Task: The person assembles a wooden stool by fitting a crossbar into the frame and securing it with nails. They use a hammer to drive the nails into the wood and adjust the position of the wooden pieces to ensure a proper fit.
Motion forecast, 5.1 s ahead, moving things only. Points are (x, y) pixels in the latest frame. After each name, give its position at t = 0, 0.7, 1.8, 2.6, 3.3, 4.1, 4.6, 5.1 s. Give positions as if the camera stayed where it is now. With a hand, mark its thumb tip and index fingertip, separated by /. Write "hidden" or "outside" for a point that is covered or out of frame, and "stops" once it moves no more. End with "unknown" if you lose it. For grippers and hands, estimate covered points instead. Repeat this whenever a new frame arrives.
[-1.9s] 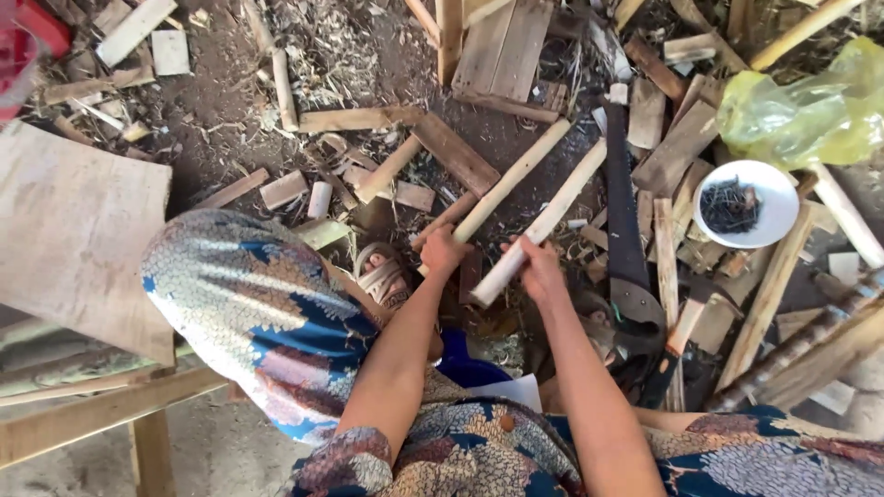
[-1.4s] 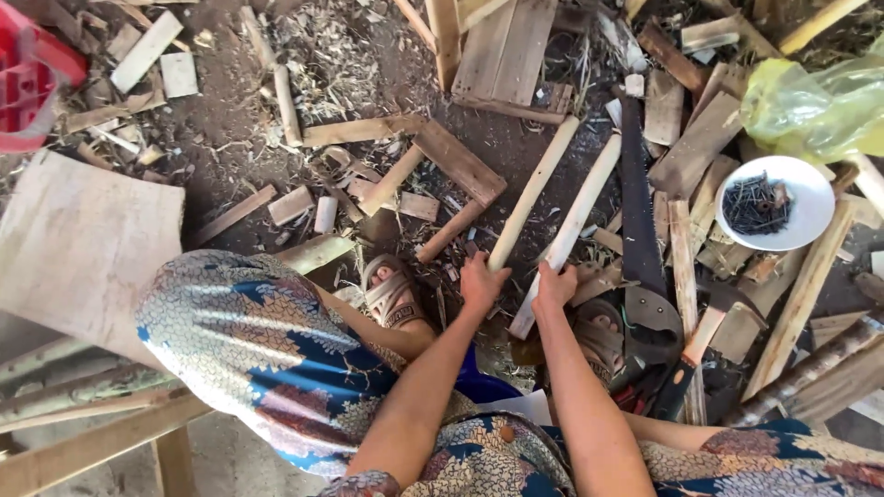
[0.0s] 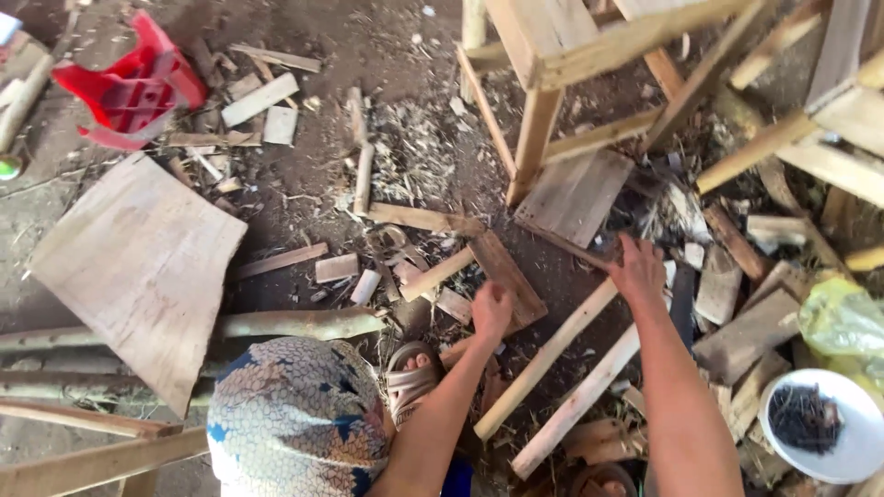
yellowish round wooden stick: (547, 358) (547, 358) (547, 358) (573, 320) (568, 300) (551, 268) (531, 264) (557, 287)
white round wooden stick: (587, 391) (587, 391) (599, 376) (602, 342) stops
small wooden plank stool: (576, 200) (577, 280) (442, 136) (414, 191) stops
U-shaped wooden leg frame: (500, 276) (500, 276) (500, 276) (500, 276) (500, 276) (482, 262) (456, 253) (456, 253)
left hand: (508, 295)/(503, 290) (569, 310)/(547, 239) (440, 182)/(394, 173) (528, 402)/(510, 376) (526, 377)/(515, 367) (505, 340)/(498, 334) (506, 347)/(501, 345) (520, 372)/(509, 359)
right hand: (606, 268)/(622, 237) (584, 245)/(588, 236) (543, 423)/(573, 432) (553, 393)/(574, 396) (557, 404)/(579, 410) (555, 395)/(577, 405) stops

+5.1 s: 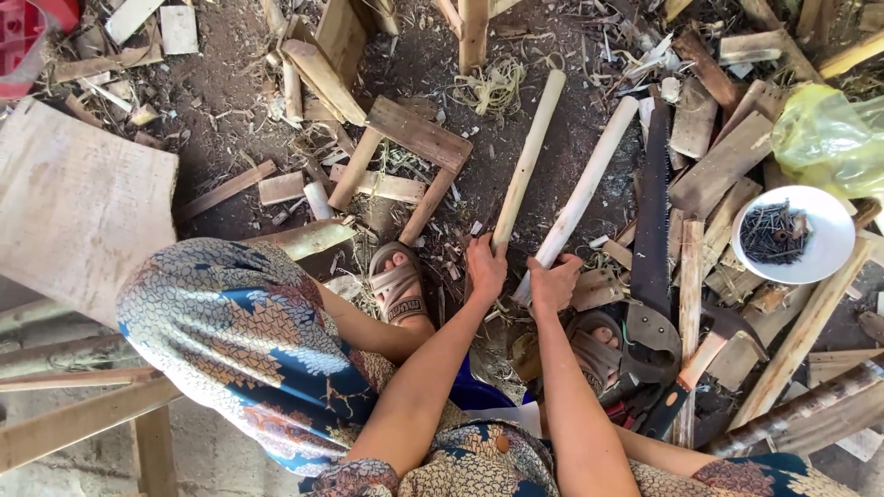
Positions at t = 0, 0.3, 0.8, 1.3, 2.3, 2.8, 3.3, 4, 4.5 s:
yellowish round wooden stick: (529, 160) (525, 156) (519, 154) (517, 156) (518, 157) (519, 151) (512, 149) (500, 148) (502, 146)
left hand: (502, 244)/(491, 236) (499, 243)/(491, 231) (499, 245)/(486, 231) (492, 241)/(486, 225) (493, 246)/(480, 232) (482, 236)/(467, 224) (481, 232)/(460, 225) (478, 232)/(460, 221) (474, 235)/(455, 226)
right hand: (535, 259)/(563, 260) (541, 262)/(568, 261) (547, 261)/(569, 259) (554, 254)/(568, 250) stops

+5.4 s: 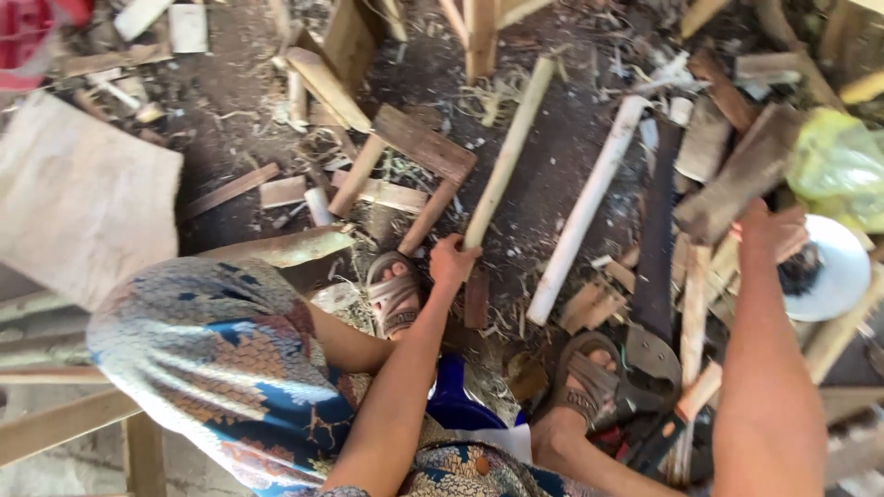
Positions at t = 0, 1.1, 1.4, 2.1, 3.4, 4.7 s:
dark wide wooden board: hidden (724, 177) (721, 175) (679, 176) (447, 137) (607, 202)
right hand: (763, 202)/(789, 209) (692, 198)/(755, 202) (696, 201)/(738, 209) (682, 174)/(703, 174) (453, 121)/(451, 112) (623, 187)/(630, 177)

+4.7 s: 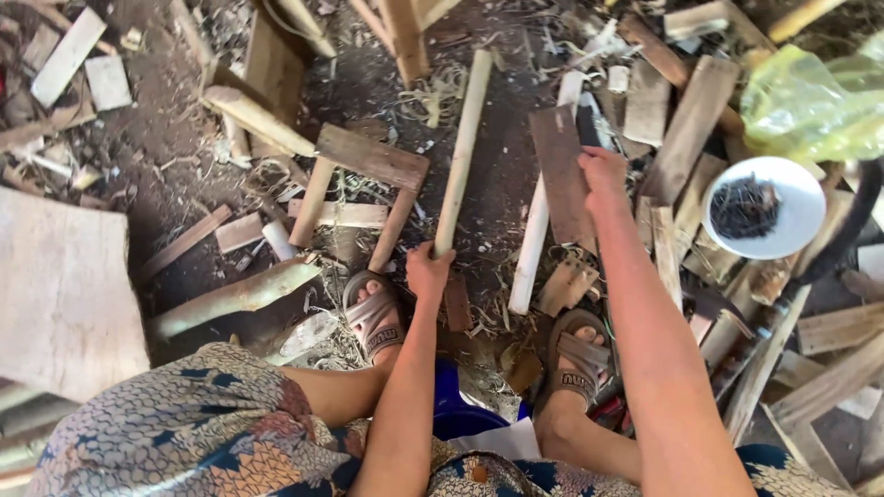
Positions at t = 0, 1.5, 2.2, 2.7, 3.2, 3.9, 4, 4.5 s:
yellowish round wooden stick: (463, 155) (463, 154) (465, 147) (473, 163) (468, 168) (468, 170) stops
dark wide wooden board: (564, 177) (595, 140) stops
white bowl of nails: (762, 207) (762, 207) (762, 207) (762, 207) (762, 207) (858, 285) (881, 316) (860, 313)
right hand: (578, 158)/(583, 146) (657, 174)/(663, 173) (622, 134)/(643, 119) outside (768, 314)/(753, 308) (819, 320)/(826, 329) (839, 339)/(845, 355) (821, 330)/(812, 318)

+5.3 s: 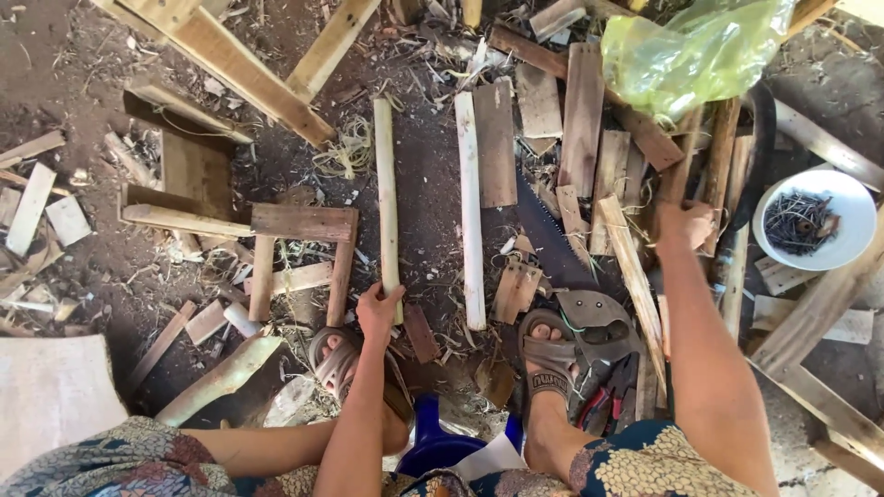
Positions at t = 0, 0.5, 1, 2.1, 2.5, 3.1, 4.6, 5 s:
yellowish round wooden stick: (388, 207) (391, 195) (386, 188) (399, 199) stops
reddish-brown plank: (681, 163) (708, 162) (584, 290) (556, 314) (561, 316) (562, 321) (620, 327) (592, 332)
short flat wooden crossbar: (293, 279) (293, 279) (293, 279) (283, 264) (288, 273) (324, 212) (314, 220) (314, 208)
left hand: (400, 288)/(384, 285) (405, 284)/(392, 278) (400, 279)/(387, 276) (331, 262)/(321, 245) (304, 251)/(307, 241) (281, 225)/(270, 214) (272, 234)/(261, 222) (261, 215)/(256, 212)
right hand: (667, 201)/(694, 201) (735, 230)/(727, 199) (564, 269)/(488, 273) (601, 302)/(587, 279) (602, 298)/(595, 281) (606, 309)/(597, 294) (673, 327)/(656, 302) (643, 295)/(623, 265)

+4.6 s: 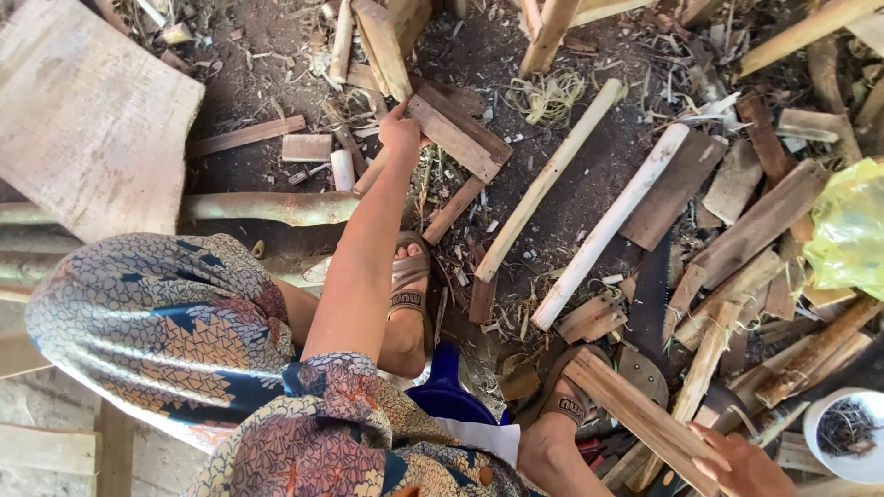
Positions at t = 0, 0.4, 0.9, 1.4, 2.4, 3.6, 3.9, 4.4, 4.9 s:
yellowish round wooden stick: (548, 179) (548, 179) (548, 179) (548, 179) (548, 179) (537, 170) stops
short flat wooden crossbar: (453, 137) (476, 131) (797, 176) (799, 226) (531, 246) (553, 215) (554, 217) (562, 210) (564, 204)
left hand: (412, 121)/(407, 102) (433, 101)/(424, 93) outside (740, 107)/(789, 14) (501, 216)/(504, 199) (506, 221)/(500, 190) stops
right hand: (696, 455)/(689, 422) (729, 425)/(720, 386) outside (875, 361)/(839, 266) (564, 276)/(580, 280) (562, 262)/(606, 240) (571, 254)/(597, 236) (588, 237)/(605, 220) (590, 233)/(606, 217)

